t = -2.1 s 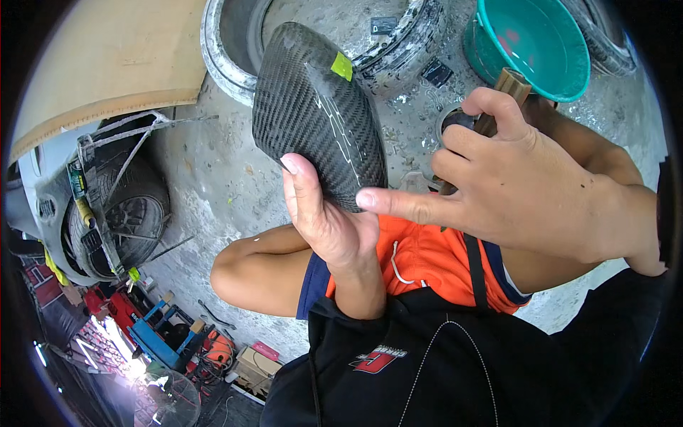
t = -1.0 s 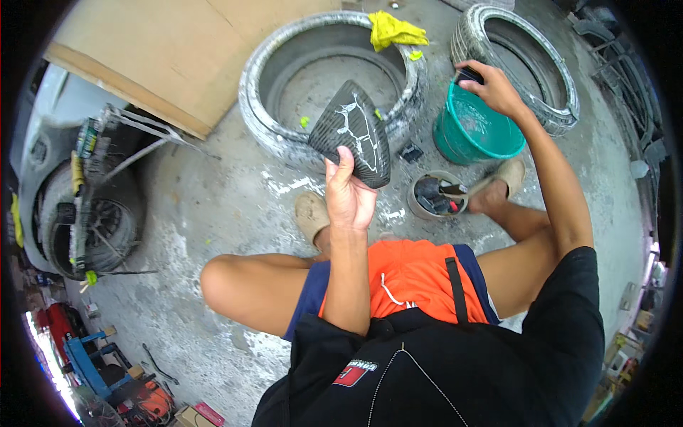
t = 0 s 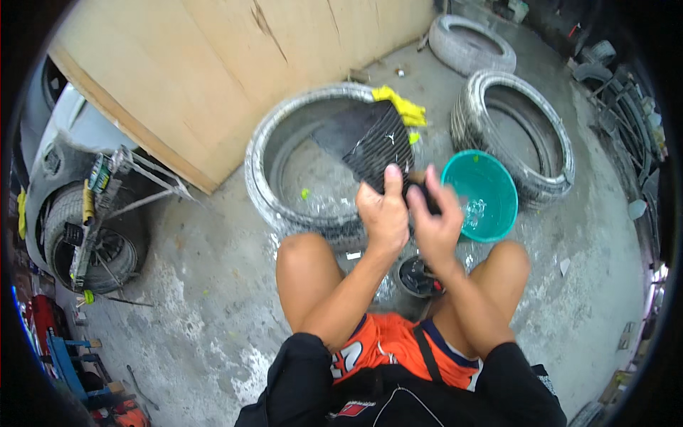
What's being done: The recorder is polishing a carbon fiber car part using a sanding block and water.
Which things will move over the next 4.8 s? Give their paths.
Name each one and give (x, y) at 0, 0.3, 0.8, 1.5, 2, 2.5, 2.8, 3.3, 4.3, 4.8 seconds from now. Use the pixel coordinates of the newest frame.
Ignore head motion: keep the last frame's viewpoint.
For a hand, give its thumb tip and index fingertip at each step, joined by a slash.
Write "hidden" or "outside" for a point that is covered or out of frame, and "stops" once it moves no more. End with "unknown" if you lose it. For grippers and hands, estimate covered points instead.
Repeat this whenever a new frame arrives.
carbon fiber mirror cover: (368, 141) (383, 146) (374, 152) (380, 127) (418, 157) (395, 140) (371, 147) (404, 197) (408, 191) (376, 156)
wooden sanding block wrapped in black sandpaper: (423, 192) (429, 185) (417, 187) (475, 195) (452, 230) (452, 225) (470, 211) (465, 192) (508, 178) (508, 179)
left hand: (392, 162)/(393, 154) (391, 154)/(388, 142) (378, 153)/(381, 142) (385, 197)/(396, 179) (400, 212)/(409, 200) (374, 200)/(387, 189) (353, 203)/(352, 195) (375, 235)/(379, 226) (361, 244)/(381, 239) (363, 211)/(382, 198)
right hand: (414, 192)/(429, 166) (418, 184)/(434, 158) (410, 187)/(424, 160) (461, 207)/(478, 155) (451, 238)/(442, 192) (449, 234)/(443, 194) (465, 191)/(463, 194) (464, 166)/(449, 173) (497, 181)/(501, 168) (496, 181)/(502, 176)

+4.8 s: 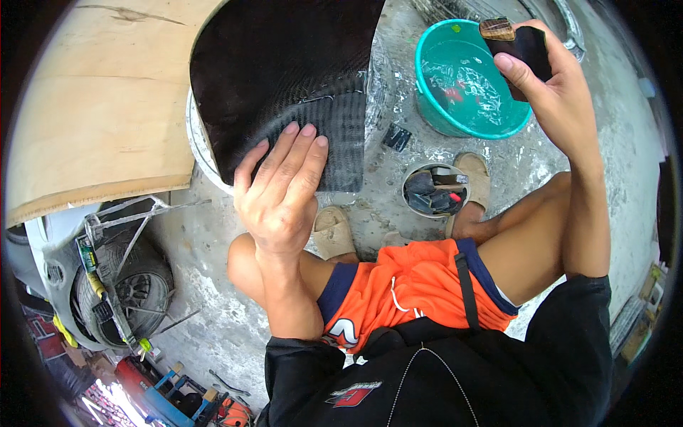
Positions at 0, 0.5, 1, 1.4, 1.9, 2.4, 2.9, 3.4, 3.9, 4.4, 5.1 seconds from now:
carbon fiber mirror cover: (288, 85) (269, 80) (198, 83) (202, 119) (227, 109) (327, 148) (350, 160) (347, 180) (292, 146) (303, 128) (302, 110)
wooden sanding block wrapped in black sandpaper: (520, 56) (522, 58) (507, 55) (513, 64) (508, 66) (504, 114) (466, 137) (456, 141) (463, 80) (418, 58) (361, 136)
strip of yellow-green tape: hidden hidden hidden (213, 112) (222, 109) (346, 166) (371, 186) (363, 187) (326, 109) hidden hidden
left hand: (305, 167)/(323, 140) (289, 177)/(319, 133) (262, 175)/(240, 144) (181, 190)/(190, 149) (192, 172)/(210, 127) (231, 165)/(283, 126) (220, 173)/(308, 125) (232, 216)/(294, 167) (240, 161)/(279, 117) (293, 119)/(316, 101) (293, 96)/(312, 82)
right hand: (499, 60)/(507, 50) (499, 65)/(507, 50) (491, 68)/(499, 49) (497, 77)/(500, 50) (492, 80)/(494, 53) (497, 132)/(477, 83) (469, 173)/(443, 136) (457, 157)/(427, 135) (461, 85)/(460, 68) (410, 74)/(393, 44) (365, 135)/(337, 100)

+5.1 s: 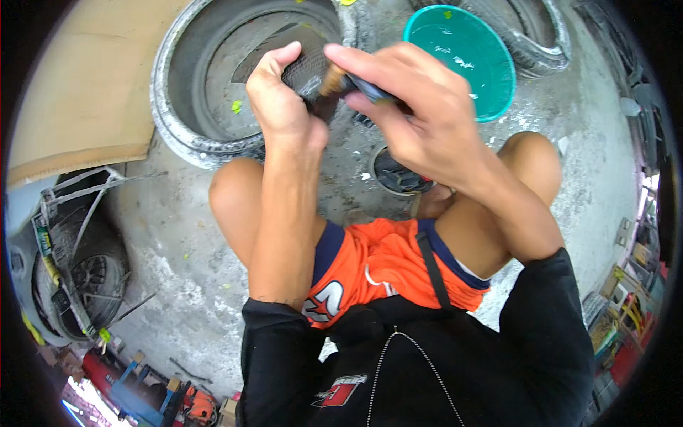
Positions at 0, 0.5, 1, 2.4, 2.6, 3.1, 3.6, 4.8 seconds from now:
carbon fiber mirror cover: (290, 62) (308, 64) (300, 68) (274, 70) (276, 68) (264, 77) (255, 75) (280, 58)
wooden sanding block wrapped in black sandpaper: (361, 89) (359, 151) (367, 153) (375, 138) (361, 152) (351, 143) (380, 133) (398, 90)
strip of yellow-green tape: hidden (324, 9) outside (235, 8) (237, 8) (219, 15) (192, 23) outside
left hand: (283, 45)/(306, 35) (221, 49)/(269, 19) (190, 67)/(242, 19) (165, 101)/(208, 45) (166, 103)/(209, 46) (147, 135)/(182, 72) (142, 129)/(177, 70) (192, 78)/(251, 16)
right hand: (364, 90)/(343, 47) (380, 165)/(315, 61) (385, 151)/(314, 104) (400, 140)/(345, 76) (385, 153)/(335, 79) (356, 162)/(290, 117) (403, 138)/(355, 76) (361, 122)/(385, 37)

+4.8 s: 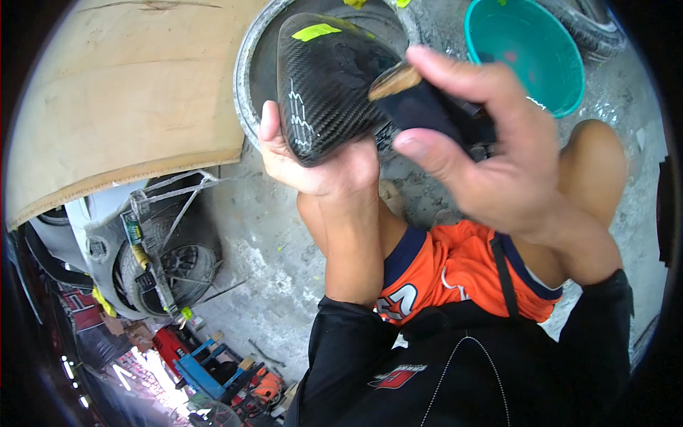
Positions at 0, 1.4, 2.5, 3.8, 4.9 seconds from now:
carbon fiber mirror cover: (333, 85) (365, 95) (359, 88) (331, 95) (321, 75)
wooden sanding block wrapped in black sandpaper: (429, 112) (424, 194) (457, 172) (427, 218) (410, 76)
strip of yellow-green tape: (316, 32) (350, 24) (382, 58) (346, 78) hidden
left hand: (259, 114)/(297, 52) (261, 126)/(308, 64) (253, 148)/(309, 85) (249, 188)/(280, 105) (371, 83)/(365, 78)
right hand: (402, 146)/(404, 64) (443, 220)/(379, 109) (462, 206)/(407, 100) (427, 231)/(356, 211) (420, 95)/(403, 64)

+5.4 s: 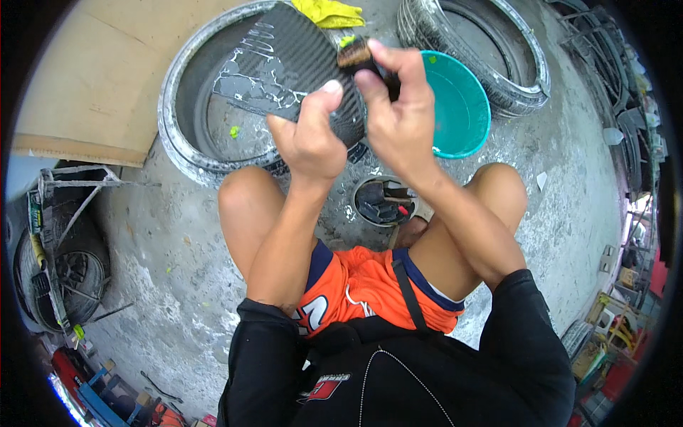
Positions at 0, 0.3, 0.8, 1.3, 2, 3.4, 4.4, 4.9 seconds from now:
carbon fiber mirror cover: (286, 73) (292, 77) (283, 83) (278, 79) (338, 89) (351, 124) (314, 103) (299, 107)
wooden sanding block wrapped in black sandpaper: (368, 67) (369, 64) (367, 110) (362, 111) (467, 101) (442, 167) (479, 98) (456, 101)
strip of yellow-green tape: hidden hidden hidden hidden (314, 95) (356, 137) (399, 155) (382, 180)
left hand: (332, 94)/(335, 85) (324, 100)/(325, 92) (294, 95)/(305, 79) (285, 94)/(297, 76) (221, 104)/(285, 58) (274, 107)/(271, 124) (214, 98)/(252, 76) (190, 117)/(232, 85)
right hand: (358, 88)/(371, 57) (362, 77)/(375, 51) (355, 112)/(373, 83) (350, 110)/(367, 85) (480, 87)/(466, 58) (417, 144)/(429, 130) (455, 100)/(476, 71) (466, 73)/(459, 59)

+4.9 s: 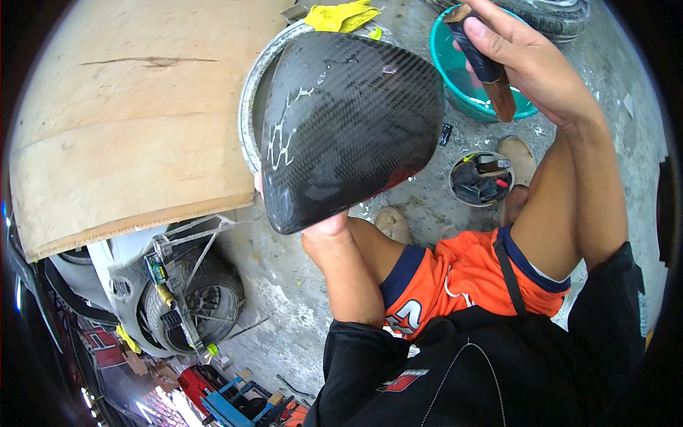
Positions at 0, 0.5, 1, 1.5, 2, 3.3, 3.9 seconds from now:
carbon fiber mirror cover: (347, 126) (356, 128) (397, 167) (400, 146) (389, 147) (387, 172) (386, 171)
wooden sanding block wrapped in black sandpaper: (482, 59) (453, 15) (472, 68) (415, 105) (413, 119) (509, 82) (368, 128)
left hand: (258, 173)/(278, 137) (264, 189)/(289, 143) (353, 190)/(369, 167) (352, 141)/(377, 130) (336, 147)/(337, 146) (336, 151)/(335, 155) (336, 157)/(331, 156)
right hand: (466, 26)/(463, 7) (450, 29)/(448, 7) (473, 79)/(466, 61) (402, 115)/(411, 91) (401, 128)/(410, 107) (491, 85)/(482, 70) (376, 124)/(349, 124)

